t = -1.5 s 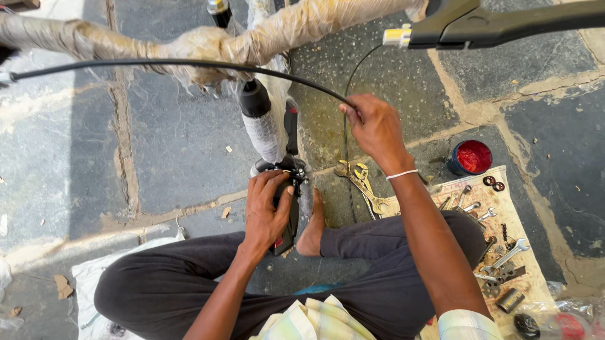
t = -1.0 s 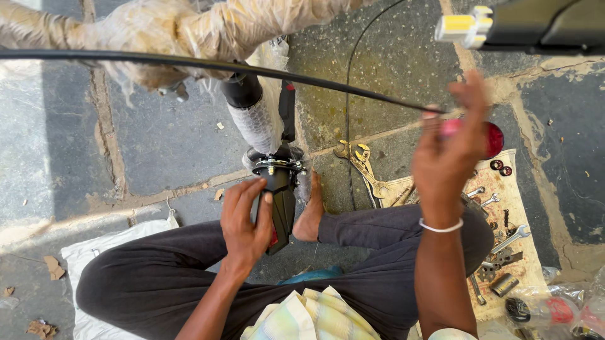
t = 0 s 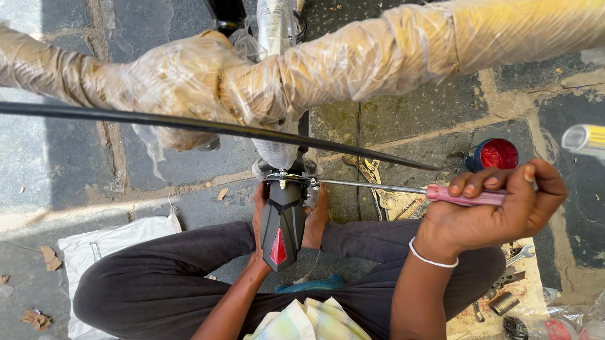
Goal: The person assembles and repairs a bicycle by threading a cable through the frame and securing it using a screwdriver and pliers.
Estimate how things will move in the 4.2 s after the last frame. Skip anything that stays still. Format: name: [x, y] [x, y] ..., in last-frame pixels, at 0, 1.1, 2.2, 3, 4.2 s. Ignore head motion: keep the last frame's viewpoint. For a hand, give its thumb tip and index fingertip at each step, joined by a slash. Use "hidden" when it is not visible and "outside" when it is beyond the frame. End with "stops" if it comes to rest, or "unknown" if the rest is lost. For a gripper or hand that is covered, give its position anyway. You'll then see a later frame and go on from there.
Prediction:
bicycle frame with wrapped handlebar and black mudguard: [277, 149] [270, 134] [278, 140] [286, 117] [278, 107]
long screwdriver with pink handle: [416, 191] [388, 135] [383, 198] [395, 175] [383, 152]
left hand: [303, 210]/[263, 180] [293, 186]/[290, 182] [302, 190]/[287, 184] [310, 210]/[303, 196] [301, 189]/[301, 183]
right hand: [536, 169]/[532, 170] [470, 64]/[454, 79] [407, 210]/[405, 195] [420, 194]/[425, 181] [404, 158]/[409, 152]

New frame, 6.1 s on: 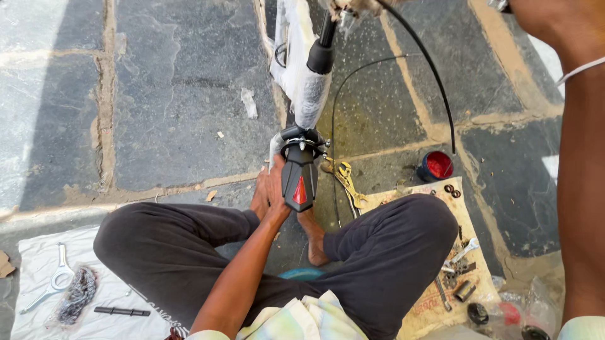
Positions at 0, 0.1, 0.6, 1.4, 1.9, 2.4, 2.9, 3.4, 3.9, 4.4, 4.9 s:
bicycle frame with wrapped handlebar and black mudguard: [310, 96] [308, 103] [296, 101] [287, 121] [283, 136] [286, 142] [283, 140] [285, 127] stops
long screwdriver with pink handle: hidden hidden hidden [391, 177] [373, 156] [359, 158] [353, 163] [352, 175] [358, 153] [358, 164] [357, 155]
left hand: [288, 163]/[283, 172] [289, 167]/[281, 172] [295, 174]/[278, 172] [306, 179]/[293, 175] [302, 180]/[291, 178] [304, 177]/[293, 175] [301, 174]/[289, 172] [298, 174]/[286, 171] [294, 171]/[277, 163] [297, 169]/[285, 159] [292, 167]/[284, 159]

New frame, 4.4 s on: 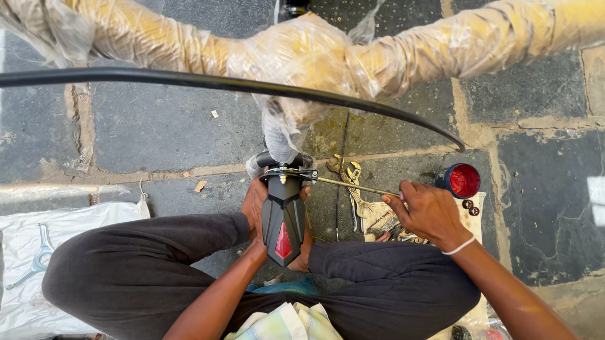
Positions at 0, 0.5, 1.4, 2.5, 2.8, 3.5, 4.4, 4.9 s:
bicycle frame with wrapped handlebar and black mudguard: [282, 132] [281, 132] [274, 130] [263, 109] [257, 106] [259, 123] [262, 127] [261, 131]
long screwdriver with pink handle: [371, 190] [370, 181] [370, 167] [360, 202] [391, 202] [317, 186] [323, 167] [318, 168]
left hand: [291, 191]/[279, 173] [285, 188]/[278, 172] [275, 181]/[282, 170] [266, 180]/[287, 173] [266, 184]/[286, 180] [266, 187]/[272, 181] [267, 187]/[281, 187] [268, 188]/[287, 192]
right hand: [385, 193]/[408, 197] [387, 186]/[413, 187] [382, 170]/[413, 169] [377, 220]/[409, 231] [401, 225]/[425, 227] [317, 195]/[315, 204] [321, 172]/[321, 161] [323, 165]/[321, 157]

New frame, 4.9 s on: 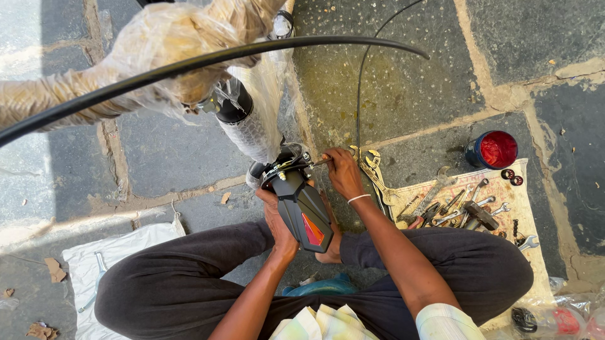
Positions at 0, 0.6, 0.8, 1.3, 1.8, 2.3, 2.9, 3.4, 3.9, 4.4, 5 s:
bicycle frame with wrapped handlebar and black mudguard: [251, 134] [247, 131] [247, 127] [250, 131] [250, 130] [250, 134] [250, 111] [245, 118] [265, 125] [222, 161] [228, 149]
long screwdriver with pink handle: [323, 161] [314, 161] [314, 158] [313, 174] [315, 178] [317, 180] [346, 163] [345, 215] stops
left hand: [265, 189]/[290, 191] [266, 188]/[280, 183] [262, 186]/[279, 185] [289, 192]/[276, 182] [296, 196]/[279, 185] [287, 190]/[267, 183] [289, 187]/[270, 178] [283, 186]/[266, 175] [280, 192]/[257, 180] [309, 210]/[303, 189] [262, 212]/[251, 200]
right hand: [327, 157]/[324, 150] [313, 157]/[314, 153] [313, 165]/[314, 159] [317, 171]/[324, 180] [319, 180]/[324, 191] [320, 177]/[325, 176] [348, 177]/[353, 167] [508, 154]/[560, 131] unknown

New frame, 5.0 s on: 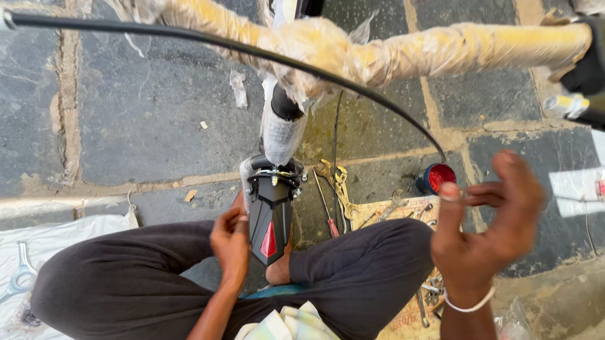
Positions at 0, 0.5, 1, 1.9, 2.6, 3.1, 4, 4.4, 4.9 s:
bicycle frame with wrapped handlebar and black mudguard: [282, 134] [282, 134] [282, 134] [277, 136] [271, 140] [273, 139] [284, 155] [292, 159] [290, 147]
black brake cable: [265, 55] [287, 52] [477, 30] [482, 77] [427, 77] [427, 81] [405, 114] [420, 144] [417, 91]
left hand: [248, 214]/[237, 202] [295, 178]/[294, 159] [507, 111]/[472, 115] [304, 183]/[294, 182] [289, 186]/[295, 173] [305, 182]/[302, 162] [306, 214]/[306, 214] [306, 200]/[312, 210] [306, 194]/[312, 205]
right hand: [435, 184]/[477, 160] [394, 173]/[395, 166] [366, 186]/[368, 190] [312, 147]/[328, 157] [306, 176]/[308, 166] [310, 173]/[312, 170] [323, 194]/[326, 186] [325, 191]/[327, 187] [319, 196]/[321, 188]

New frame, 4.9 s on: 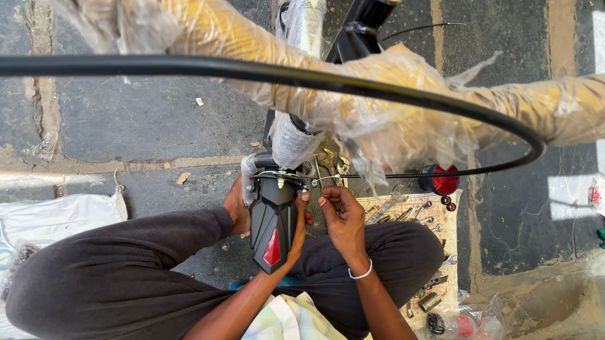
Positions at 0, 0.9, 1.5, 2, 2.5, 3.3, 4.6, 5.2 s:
bicycle frame with wrapped handlebar and black mudguard: [293, 142] [310, 148] [318, 156] [319, 154] [323, 148] [328, 136] [295, 156] [295, 156]
black brake cable: [444, 104] [431, 226] [443, 188] [453, 181] [469, 174] [491, 162] [403, 35] [398, 66]
left hand: [306, 196]/[309, 205] [304, 222]/[301, 210] [305, 221]/[308, 205] [308, 218]/[314, 200] [311, 215]/[315, 199] [310, 210]/[313, 194] [265, 316]/[258, 292] [225, 232]/[226, 223]
right hand: [320, 199]/[322, 191] [332, 207]/[333, 200] [324, 196]/[323, 196] [319, 193]/[319, 189] [319, 192]/[319, 186] [321, 192]/[323, 189] [308, 197]/[312, 196] [308, 193]/[307, 182]

